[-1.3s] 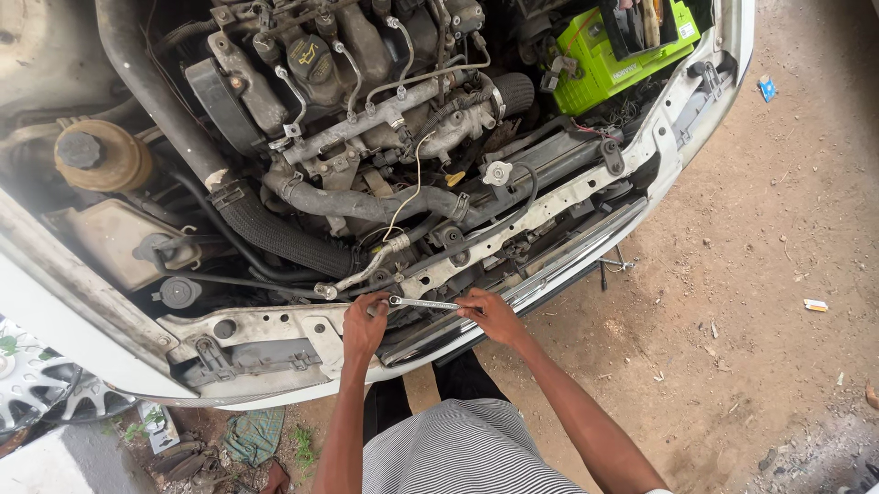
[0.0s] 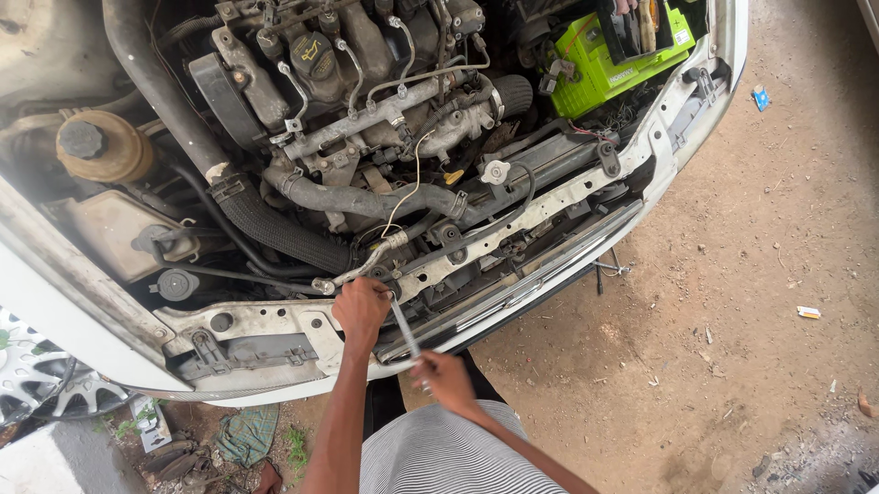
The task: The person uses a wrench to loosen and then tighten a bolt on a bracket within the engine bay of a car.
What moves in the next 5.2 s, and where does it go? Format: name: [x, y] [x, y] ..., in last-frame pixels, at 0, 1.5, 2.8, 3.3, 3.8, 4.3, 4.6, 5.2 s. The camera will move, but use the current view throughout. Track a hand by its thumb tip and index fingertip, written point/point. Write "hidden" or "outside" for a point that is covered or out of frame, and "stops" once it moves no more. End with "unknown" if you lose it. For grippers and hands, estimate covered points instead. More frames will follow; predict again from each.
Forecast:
silver socket wrench: [407, 333] [408, 325] [416, 322] [419, 322] [436, 318] [434, 319] [439, 317] [432, 307]
right hand: [418, 365]/[413, 360] [418, 341]/[410, 342] [431, 334]/[422, 341] [409, 318]/[407, 308] [398, 299]/[394, 286] [402, 299]/[393, 291] [400, 298]/[395, 290] [395, 302]/[391, 290]

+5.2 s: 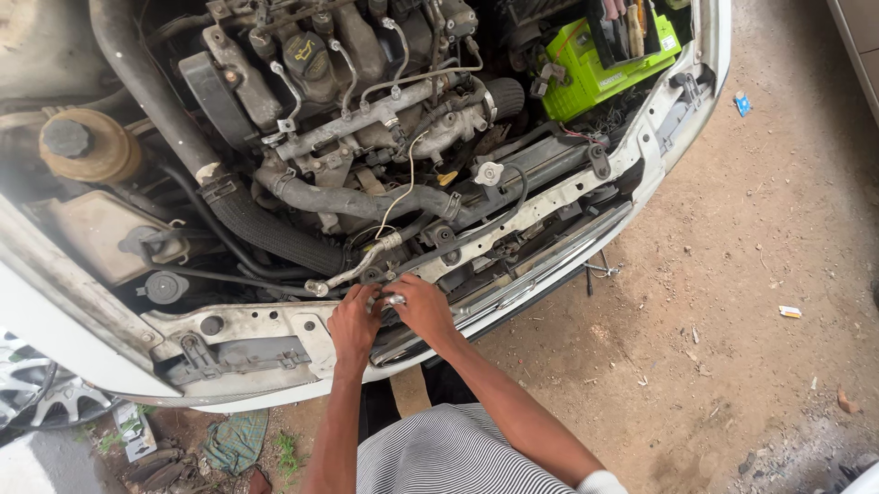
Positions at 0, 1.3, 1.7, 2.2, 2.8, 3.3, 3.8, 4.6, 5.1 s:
small metal bolt: hidden [374, 297] [382, 305] [388, 308] [393, 308] [395, 301] [375, 304] hidden hidden
left hand: [380, 301]/[376, 288] [382, 301]/[375, 288] [383, 312]/[381, 296] [391, 316]/[390, 302] [393, 308]/[388, 300] [388, 307]/[390, 294] [373, 308]/[373, 295] [387, 310]/[386, 310] [387, 305]/[383, 286]
right hand: [391, 302]/[387, 290] [409, 293]/[409, 287] [402, 303]/[400, 297] [394, 310]/[394, 306] [401, 310]/[399, 300] [396, 303]/[396, 291] [407, 303]/[394, 287] [402, 298]/[400, 294] [397, 295]/[399, 293]

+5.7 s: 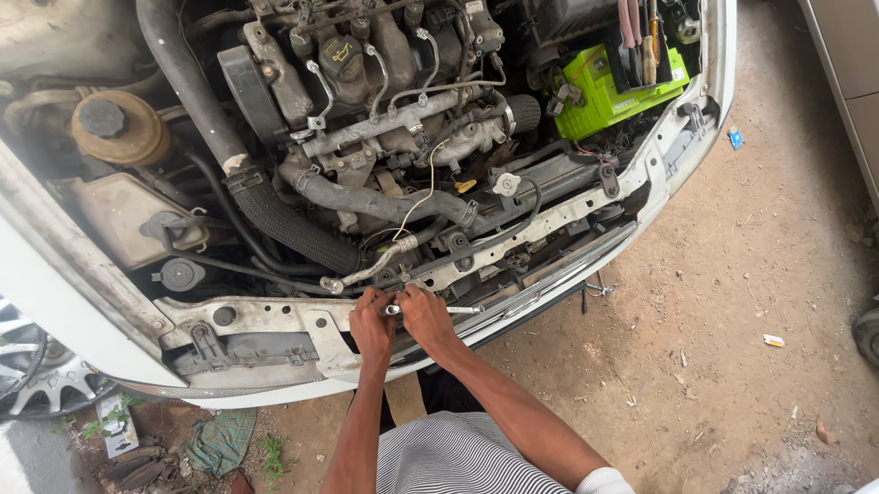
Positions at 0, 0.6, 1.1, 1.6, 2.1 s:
right hand: [399, 301]/[403, 299] [417, 299]/[403, 292] [412, 302]/[404, 295] [410, 305]/[407, 301] [404, 303]/[399, 295]

